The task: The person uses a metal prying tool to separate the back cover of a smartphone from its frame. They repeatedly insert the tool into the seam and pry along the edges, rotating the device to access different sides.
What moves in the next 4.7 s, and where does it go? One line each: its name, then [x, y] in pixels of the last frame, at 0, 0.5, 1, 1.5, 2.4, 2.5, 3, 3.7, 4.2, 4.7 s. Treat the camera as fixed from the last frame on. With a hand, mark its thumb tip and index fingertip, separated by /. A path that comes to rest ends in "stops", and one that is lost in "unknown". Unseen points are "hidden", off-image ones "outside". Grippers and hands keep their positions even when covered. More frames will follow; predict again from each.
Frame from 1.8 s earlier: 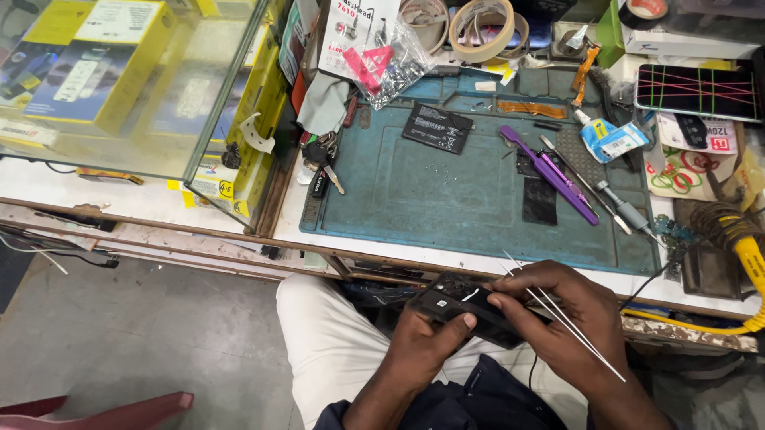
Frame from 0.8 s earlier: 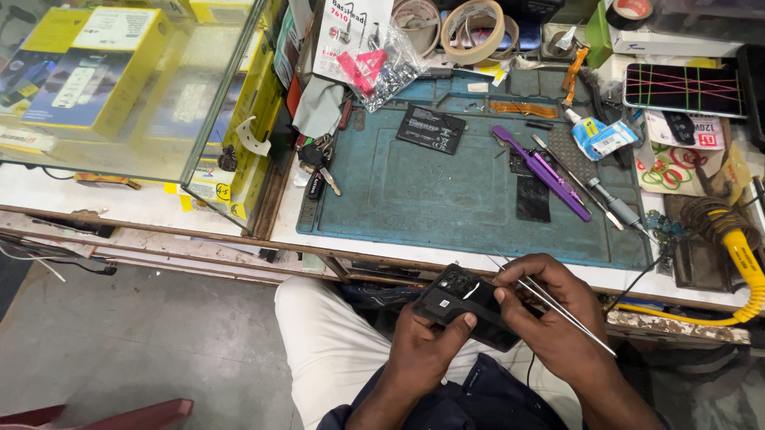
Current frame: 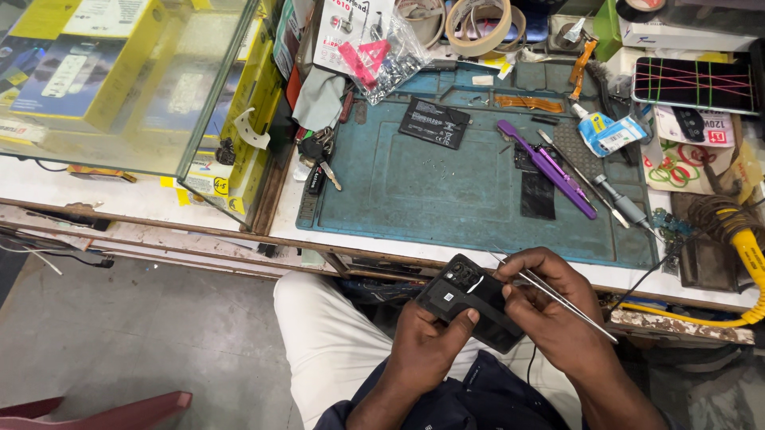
black smartphone: [473, 303] [474, 301] [464, 283] [443, 271] [447, 248] [452, 247] [456, 239] [457, 250] [462, 251] [460, 257]
metal tweezers: [557, 299] [560, 294] [559, 282] [543, 253] [513, 200] stops
thin metal prying tool: [583, 179] [583, 179] [583, 179] [583, 179] [582, 176] [585, 176] [628, 150] [529, 244] [548, 240] [553, 244]
left hand: [476, 313]/[483, 302] [470, 307]/[477, 300] [448, 290]/[418, 241] [433, 281]/[439, 273] [449, 285]/[375, 213] [446, 283]/[389, 215] [439, 263]/[430, 244] [435, 265]/[431, 218] [420, 268]/[436, 234] [411, 263]/[435, 236]
right hand: [505, 289]/[506, 274] [507, 286]/[506, 267] [508, 272]/[510, 256] [548, 243]/[566, 236] [588, 184]/[590, 164] [590, 181]/[587, 163] [601, 146]/[613, 148] [502, 246]/[493, 235] [511, 236]/[503, 216] [511, 246]/[506, 237]

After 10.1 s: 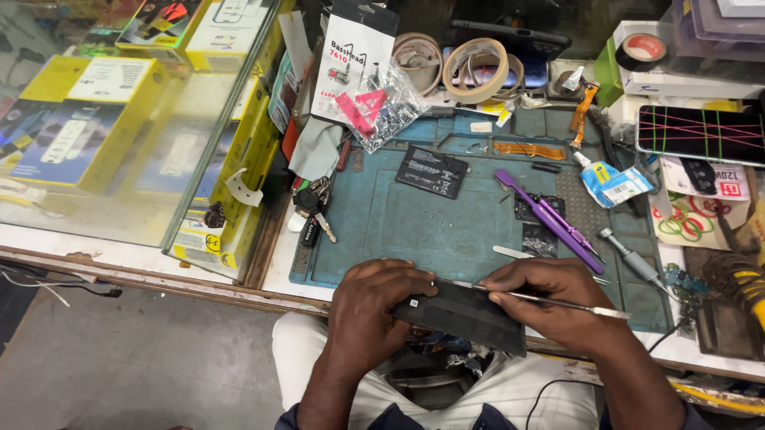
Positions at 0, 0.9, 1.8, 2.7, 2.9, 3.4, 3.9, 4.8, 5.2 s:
black smartphone: [458, 313] [456, 313] [457, 313] [479, 390] [484, 397] [482, 411] [487, 421] [468, 371] [460, 360]
thin metal prying tool: [543, 300] [541, 302] [543, 299] [522, 341] [519, 365] [532, 373] [605, 358] [578, 371] [556, 374]
left hand: [412, 313]/[427, 288] [409, 314]/[426, 290] [410, 312]/[425, 291] [446, 379]/[454, 368] [439, 388]/[457, 375] [442, 402]/[455, 391] [428, 399]/[447, 394] [415, 368]/[386, 296] [459, 368]/[468, 362]
right hand: [499, 303]/[498, 293] [496, 303]/[495, 293] [498, 299]/[497, 289] [488, 348]/[488, 328] [485, 351]/[493, 336] [490, 355]/[498, 349] [552, 330]/[550, 343] [517, 358]/[533, 351] [500, 357]/[513, 352]

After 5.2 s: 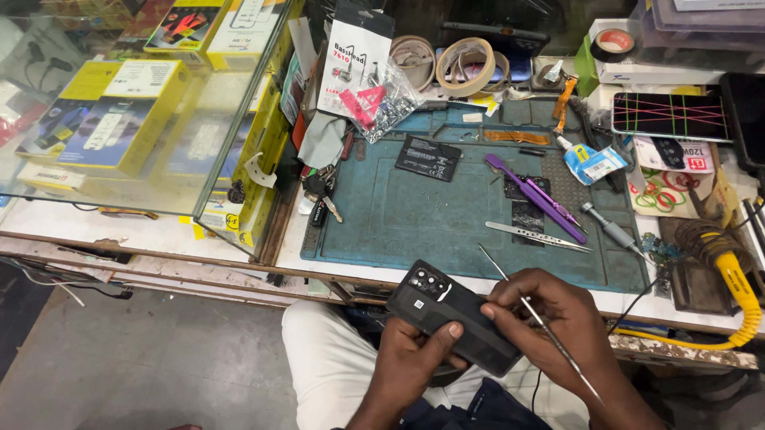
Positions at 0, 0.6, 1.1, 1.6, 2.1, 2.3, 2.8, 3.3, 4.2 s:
black smartphone: [457, 319] [463, 331] [462, 329] [465, 333] [449, 323] [444, 326] [444, 339] [441, 341] [444, 334]
metal tweezers: [535, 235] [535, 235] [535, 235] [535, 235] [535, 235] [535, 235] [535, 235] [535, 235] [582, 262]
thin metal prying tool: [540, 322] [523, 331] [534, 324] [533, 331] [563, 307] [571, 303] [592, 201] [567, 210] [567, 210]
left hand: [456, 327]/[464, 324] [467, 342]/[470, 346] [466, 339]/[468, 347] [470, 347]/[466, 350] [442, 317]/[447, 319] [437, 313]/[444, 313] [445, 322]/[442, 302] [436, 323]/[433, 283] [406, 303]/[432, 277]
right hand: [491, 312]/[503, 306] [487, 309]/[488, 298] [493, 310]/[487, 302] [490, 315]/[483, 312] [523, 288]/[512, 262] [534, 281]/[530, 258] [576, 205]/[599, 211] [564, 218]/[576, 206] [551, 249]/[573, 243]

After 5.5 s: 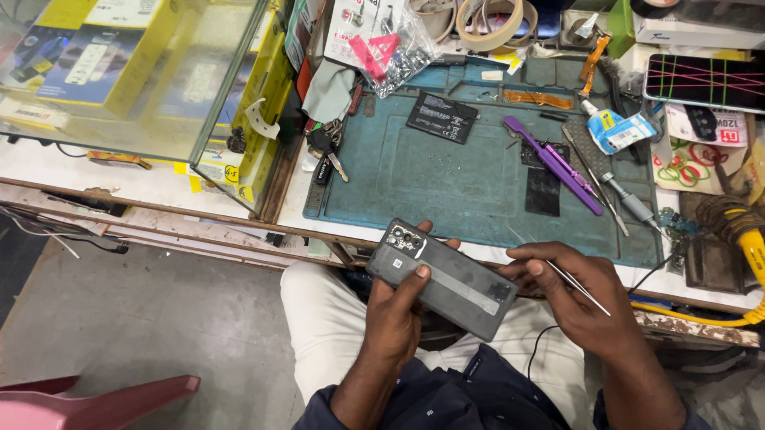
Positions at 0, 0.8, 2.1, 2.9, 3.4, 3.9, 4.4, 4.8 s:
black smartphone: [442, 279] [442, 276] [438, 279] [439, 280] [431, 289] [418, 268] [438, 255] [447, 247]
metal tweezers: [562, 274] [558, 271] [550, 275] [549, 271] [531, 275] [607, 252] [559, 210] [557, 212]
left hand: [427, 267]/[424, 226] [433, 267]/[426, 227] [430, 271]/[424, 230] [430, 270]/[424, 230] [462, 290]/[468, 263] [445, 268]/[452, 240] [466, 246]/[463, 226] [472, 244]/[461, 223]
right hand: [533, 264]/[514, 254] [518, 276]/[518, 268] [513, 281]/[514, 269] [511, 284]/[510, 267] [503, 282]/[500, 267] [577, 234]/[568, 213] [545, 217]/[568, 191] [515, 271]/[500, 250]

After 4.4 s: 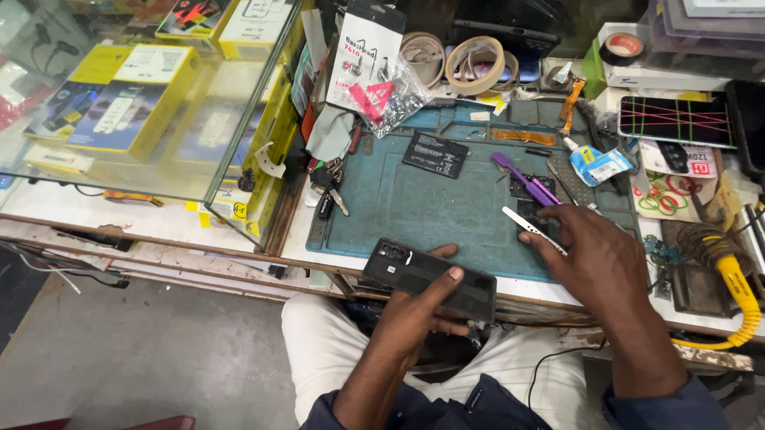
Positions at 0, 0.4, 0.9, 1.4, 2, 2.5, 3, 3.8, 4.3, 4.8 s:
black smartphone: [430, 279] [439, 271] [439, 254] [434, 248] [430, 262] [432, 262] stops
thin metal prying tool: [571, 199] [571, 199] [571, 199] [570, 202] [579, 199] [579, 198] [585, 195] [590, 175] [552, 241] [563, 280]
left hand: [456, 270]/[454, 252] [461, 268]/[451, 249] [424, 274]/[420, 222] [397, 274]/[418, 247] [389, 280]/[412, 254] [395, 284]/[420, 253] [396, 283]/[420, 251] [397, 281]/[420, 248] [411, 287]/[426, 248] [410, 294]/[443, 242]
right hand: [527, 243]/[547, 218] [501, 292]/[486, 273] [492, 273]/[483, 256] [572, 208]/[573, 201] [588, 225]/[593, 213] [570, 215]/[576, 207] [582, 197]/[587, 187] [611, 178]/[617, 181] [546, 244]/[535, 225] [516, 271]/[513, 256]

